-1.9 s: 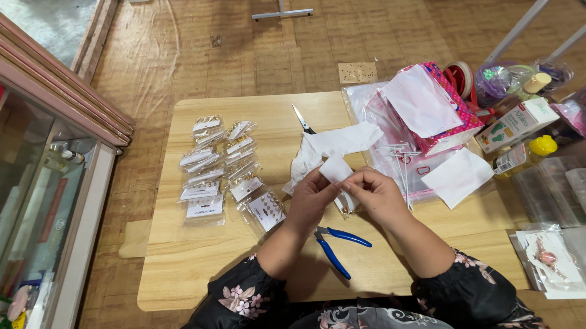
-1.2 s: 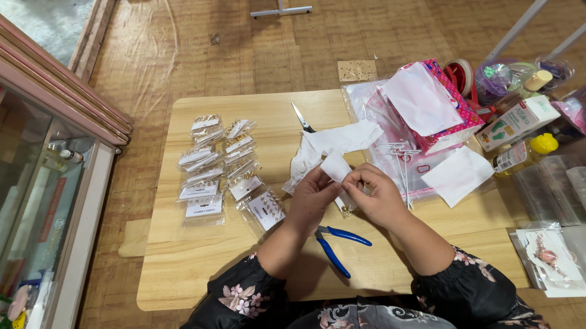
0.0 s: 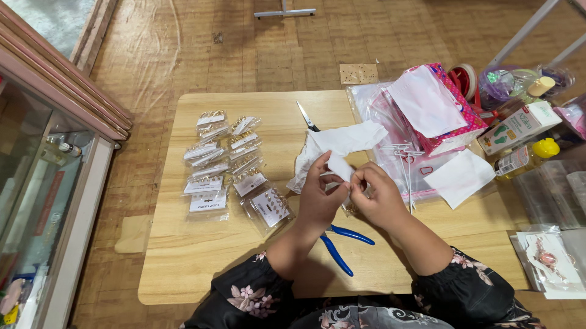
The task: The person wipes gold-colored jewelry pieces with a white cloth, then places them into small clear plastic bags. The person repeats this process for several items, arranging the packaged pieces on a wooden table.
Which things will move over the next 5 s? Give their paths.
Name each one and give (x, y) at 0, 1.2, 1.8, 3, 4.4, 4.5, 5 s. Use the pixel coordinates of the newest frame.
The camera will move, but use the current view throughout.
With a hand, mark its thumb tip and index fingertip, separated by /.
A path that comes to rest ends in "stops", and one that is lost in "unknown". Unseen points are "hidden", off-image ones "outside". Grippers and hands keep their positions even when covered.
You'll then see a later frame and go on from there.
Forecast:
stained folded white tissue: (340, 167) (415, 153) (421, 151) (409, 159) (368, 190) stops
crumpled white tissue: (305, 163) (315, 168) (351, 170) (343, 165) stops
left hand: (347, 186)/(331, 154) (349, 199)/(337, 195) (361, 202)/(354, 189) (349, 196)/(367, 173) (349, 187)/(349, 182) (349, 188)/(350, 183) (352, 193)/(349, 187)
right hand: (350, 187)/(355, 186) (454, 138)/(434, 119) (460, 136)/(441, 120) (443, 136)/(413, 129) (373, 185)/(361, 176) (370, 192)/(354, 182) (363, 184)/(354, 184)

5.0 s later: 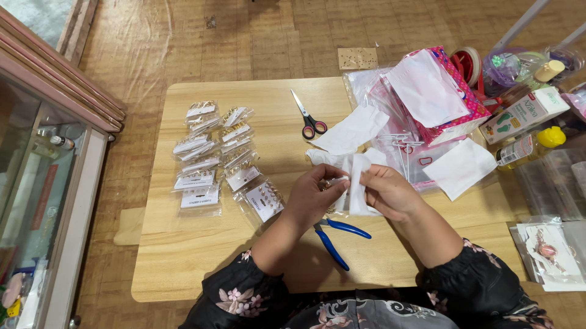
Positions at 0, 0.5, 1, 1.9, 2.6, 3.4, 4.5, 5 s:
stained folded white tissue: (361, 185) (354, 189) (363, 183) (359, 167) (370, 158) (323, 181) (344, 165) (307, 193)
clear packet of gold earrings: (339, 194) (333, 182) (343, 180) (339, 169) (343, 168) hidden (329, 200) (293, 176)
left hand: (346, 185)/(344, 178) (332, 171)/(329, 166) (339, 177)/(338, 172) (327, 167)/(326, 165) (329, 164)/(329, 159) (309, 164)/(336, 154) (319, 172)/(347, 174) (276, 158)/(304, 141)
right hand: (358, 175)/(349, 175) (352, 187)/(347, 182) (353, 179)/(350, 166) (355, 177)/(357, 156) (371, 164)/(368, 150) (320, 217)/(311, 186) (358, 174)/(348, 159) (323, 224)/(314, 203)

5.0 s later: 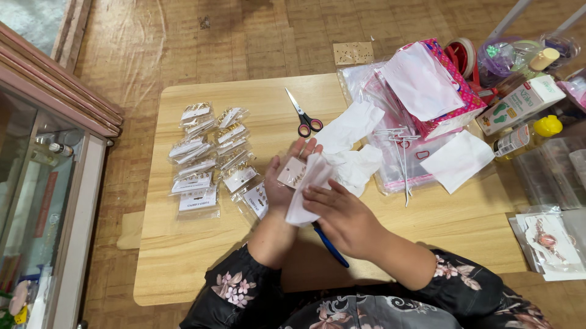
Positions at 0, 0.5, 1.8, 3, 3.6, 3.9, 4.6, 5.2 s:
stained folded white tissue: (309, 190) (385, 213) stops
crumpled white tissue: (355, 167) (355, 167) (398, 109) hidden hidden hidden hidden hidden
clear packet of gold earrings: (295, 174) (298, 170) (305, 168) outside outside outside (309, 168) (338, 172)
large white tissue sheet: (421, 81) (421, 81) (421, 81) (421, 81) (421, 81) (421, 81) (446, 63) (344, 153)
left hand: (277, 155)/(305, 138) (282, 154)/(294, 149) (292, 154)/(302, 150) outside outside outside (297, 149)/(302, 150) (325, 155)/(330, 152)
right hand: (326, 221)/(317, 200) (390, 183)/(393, 181) (389, 115)/(384, 109) unknown

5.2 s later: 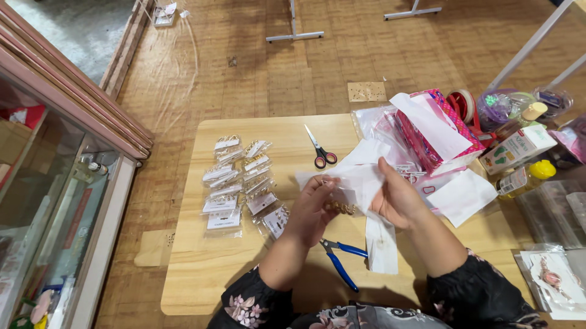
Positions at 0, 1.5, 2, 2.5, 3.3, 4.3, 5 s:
clear packet of gold earrings: (342, 200) (373, 178) (300, 169) (308, 184) (319, 204) (326, 184) (346, 199)
long folded white tissue: (366, 154) hidden (356, 167) (335, 167) (335, 164) (347, 153) (341, 176)
large white tissue sheet: (348, 183) (330, 188) (290, 171) (308, 187) (312, 186) (329, 183) (333, 194)
left hand: (330, 184)/(334, 182) (321, 180)/(339, 165) (294, 161)/(305, 148) (295, 186)/(318, 171) (289, 178)/(319, 171) (305, 179)/(331, 172) (331, 194)/(343, 194)
right hand: (380, 162)/(357, 165) (379, 150)/(375, 147) (373, 182)/(360, 160) (324, 207)/(314, 179) (319, 212)/(313, 197) (355, 157)/(346, 144) (341, 172)/(335, 162)

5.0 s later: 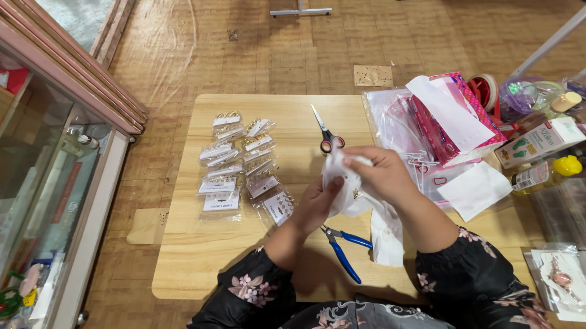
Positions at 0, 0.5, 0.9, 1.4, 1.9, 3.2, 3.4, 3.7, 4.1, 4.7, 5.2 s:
clear packet of gold earrings: (352, 189) (350, 187) (354, 194) (307, 170) (312, 160) outside outside outside hidden hidden hidden
long folded white tissue: (348, 164) (353, 161) (349, 169) (333, 161) (340, 165) (338, 176) stops
large white tissue sheet: (337, 183) (336, 175) (337, 180) (310, 148) (304, 158) outside outside outside outside outside outside
left hand: (336, 183)/(349, 183) (334, 176)/(345, 169) (341, 187)/(351, 182) (290, 159)/(316, 150) (289, 159)/(308, 149) outside outside outside outside outside outside
right hand: (349, 160)/(342, 149) (345, 167)/(342, 151) (343, 173)/(345, 161) (330, 185)/(315, 172) (355, 177)/(349, 173) outside outside unknown

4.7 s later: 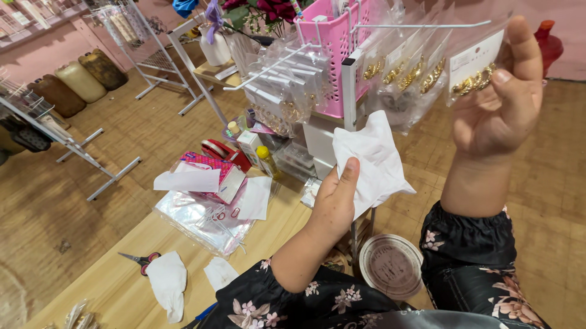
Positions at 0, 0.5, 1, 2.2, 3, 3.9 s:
clear packet of gold earrings: (475, 66) (446, 66) (422, 68) hidden hidden hidden
long folded white tissue: (168, 282) (168, 282) (168, 282) (155, 297) (143, 300) (143, 300)
large white tissue sheet: (371, 164) (348, 170) (327, 175) outside outside outside
clear packet of gold earrings: outside outside outside outside outside (154, 284)
left hand: (351, 163)/(373, 156) (329, 169)/(351, 167) (305, 175)/(329, 168) outside outside outside/(45, 328)
right hand: (501, 78)/(512, 27) (468, 77)/(471, 32) (451, 85)/(463, 49) outside outside (162, 262)/(161, 264)

